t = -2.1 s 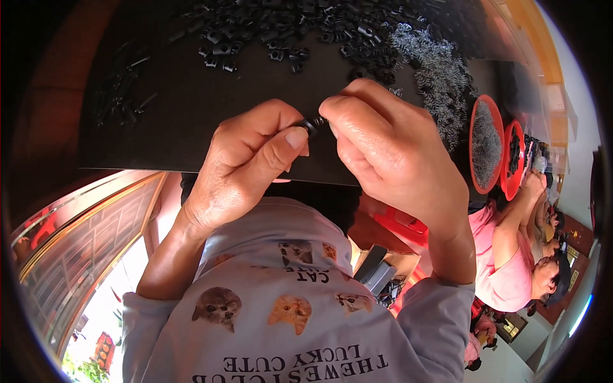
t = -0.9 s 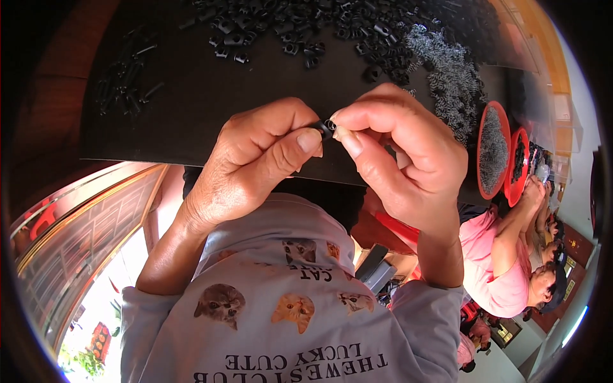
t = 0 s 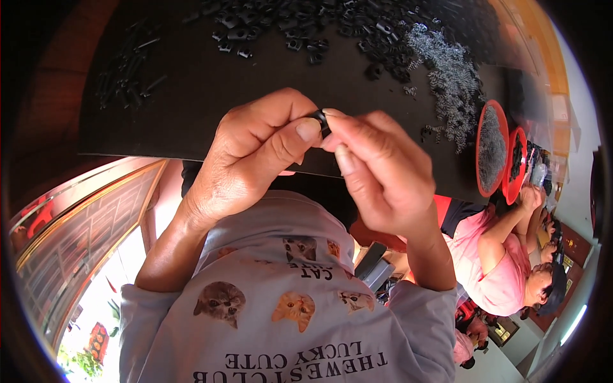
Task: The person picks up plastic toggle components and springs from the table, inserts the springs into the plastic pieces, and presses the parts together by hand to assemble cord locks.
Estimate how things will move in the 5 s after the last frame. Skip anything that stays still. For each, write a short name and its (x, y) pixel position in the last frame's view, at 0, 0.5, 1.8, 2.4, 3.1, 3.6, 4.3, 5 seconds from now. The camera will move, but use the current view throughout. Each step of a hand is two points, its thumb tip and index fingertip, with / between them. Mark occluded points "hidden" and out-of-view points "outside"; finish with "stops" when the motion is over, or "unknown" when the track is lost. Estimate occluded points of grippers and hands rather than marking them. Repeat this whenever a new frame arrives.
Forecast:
black cord lock barrel: (319, 123) (325, 128) (325, 124) (326, 121) (328, 129) (330, 128) (332, 115) (330, 115)
black cord lock plunger: hidden hidden (352, 73) (347, 117) (342, 124) (337, 124) (338, 109) (338, 109)
left hand: (314, 124)/(317, 137) (322, 133)/(310, 146) (316, 128)/(318, 142) (315, 120)/(318, 138) (322, 129)/(316, 147) (329, 129)/(321, 144) (331, 120)/(322, 136) (332, 121)/(321, 133)
right hand: (350, 138)/(337, 108) (344, 59)/(334, 43) (364, 78)/(354, 63) (358, 116)/(351, 106) (357, 122)/(339, 109) (349, 128)/(340, 113) (346, 107)/(339, 97) (347, 113)/(339, 107)

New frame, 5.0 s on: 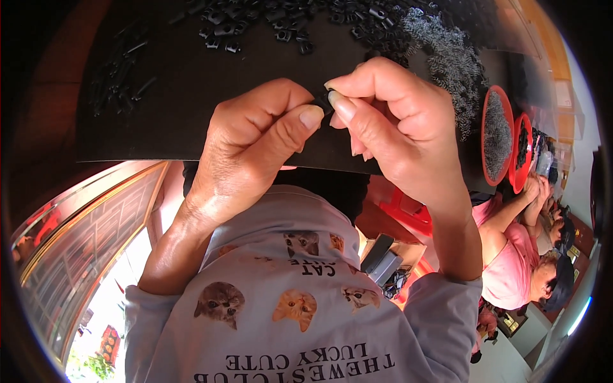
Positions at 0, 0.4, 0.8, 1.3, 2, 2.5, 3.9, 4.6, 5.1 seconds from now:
black cord lock barrel: hidden hidden hidden hidden hidden hidden (286, 89) (298, 103) (302, 104)
left hand: (321, 109)/(313, 124) (314, 105)/(316, 115) (303, 102)/(319, 109) (308, 106)/(313, 121) (306, 109)/(316, 120) (311, 112)/(316, 121) (289, 100)/(298, 88) (303, 110)/(299, 107) (309, 115)/(302, 109)
right hand: (337, 100)/(329, 95) (331, 124)/(324, 87) (317, 115)/(324, 73) (314, 120)/(329, 75) unknown

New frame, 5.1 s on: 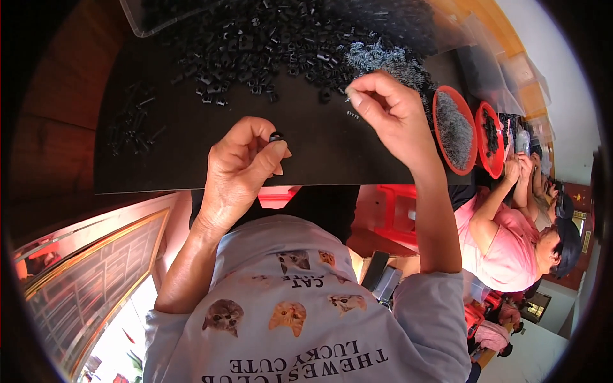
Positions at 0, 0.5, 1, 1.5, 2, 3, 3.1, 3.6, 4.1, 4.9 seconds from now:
small metal spring: (349, 98) (285, 136) hidden hidden hidden hidden hidden hidden hidden hidden
black cord lock plunger: (272, 98) (272, 98) (272, 98) (272, 98) (272, 98) hidden hidden (293, 118) (287, 134) (283, 130)
left hand: (282, 145)/(277, 142) (288, 151)/(282, 147) (287, 151)/(277, 147) (286, 155)/(281, 136) (275, 145)/(282, 153) (274, 146)/(279, 153) (274, 144)/(279, 151) (271, 140)/(281, 148) (276, 141)/(283, 154) (279, 139)/(282, 155)
right hand: (352, 96)/(351, 93) (289, 131)/(286, 132) (296, 140)/(293, 136) (287, 144)/(292, 143) (354, 121)/(356, 116) (290, 102)/(290, 97) (292, 100)/(289, 94) (301, 114)/(300, 112) (300, 132)/(298, 131) (295, 132)/(298, 137)

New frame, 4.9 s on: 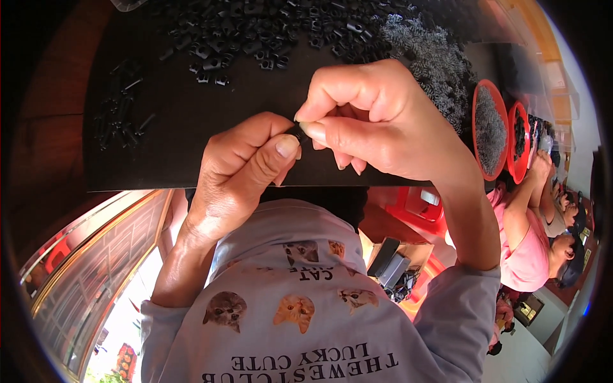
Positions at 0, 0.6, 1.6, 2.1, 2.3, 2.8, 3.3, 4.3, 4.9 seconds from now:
black cord lock barrel: (296, 134) (303, 122) hidden hidden hidden hidden hidden hidden hidden
black cord lock plunger: (302, 128) (307, 112) hidden hidden hidden hidden hidden hidden hidden
black cord lock barrel: hidden hidden hidden hidden hidden (341, 34) (295, 116) (294, 130) (290, 127)
left hand: (295, 136)/(298, 150) (289, 122)/(303, 135) (287, 129)/(304, 141) (292, 130)/(306, 141) (292, 131)/(305, 142) (294, 132)/(305, 142) (288, 122)/(300, 128) (294, 135)/(306, 120) (281, 125)/(293, 123)
right hand: (317, 128)/(321, 135) (306, 157)/(311, 101) unknown

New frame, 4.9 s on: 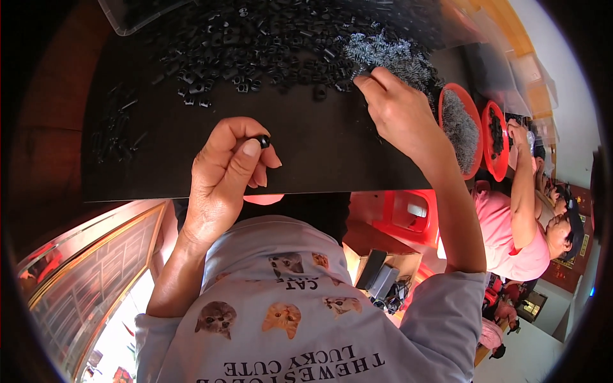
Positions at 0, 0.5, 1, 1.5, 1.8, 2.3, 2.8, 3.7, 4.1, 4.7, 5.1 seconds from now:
black cord lock barrel: (262, 141) (265, 140) (264, 135) (260, 134) (258, 132) (273, 138) (279, 142) (279, 144) (275, 148) (281, 141) (283, 143)
small metal spring: hidden (287, 130) (264, 121) (262, 123) hidden hidden hidden hidden hidden hidden hidden
black cord lock plunger: hidden hidden hidden hidden hidden hidden hidden hidden (291, 103) (292, 133) (291, 136)
left hand: (254, 139)/(265, 137) (256, 139)/(266, 131) (250, 133)/(267, 126) (243, 131)/(263, 126) (240, 129)/(260, 123) (265, 138)/(278, 126) (276, 145)/(283, 155) (272, 146)/(282, 155) (269, 147)/(280, 157) (268, 140)/(284, 151) (271, 140)/(288, 153)
right hand: (374, 101)/(363, 85) (289, 122)/(283, 115) (272, 119)/(266, 109) (270, 128)/(264, 118) (277, 140)/(264, 123) (285, 142)/(274, 127) (324, 80)/(318, 69) (300, 89)/(300, 81) (292, 107)/(296, 101) (305, 129)/(302, 125) (304, 132)/(303, 132)

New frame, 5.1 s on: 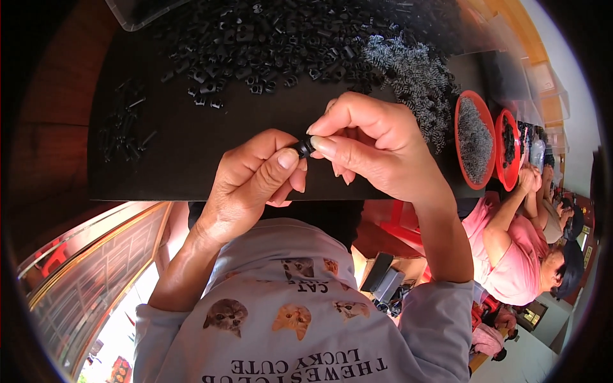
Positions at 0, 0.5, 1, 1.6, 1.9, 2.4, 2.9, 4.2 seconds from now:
black cord lock plunger: (309, 144) (308, 145) (301, 134) (304, 140) (310, 138) (308, 149) (302, 142) (307, 141)
right hand: (323, 141)/(322, 141) (321, 144)/(323, 147) (310, 131)/(320, 134) (318, 131)/(315, 136) (325, 140)/(318, 138) (322, 147)/(321, 152) (317, 140)/(319, 148) (318, 137)/(323, 145)

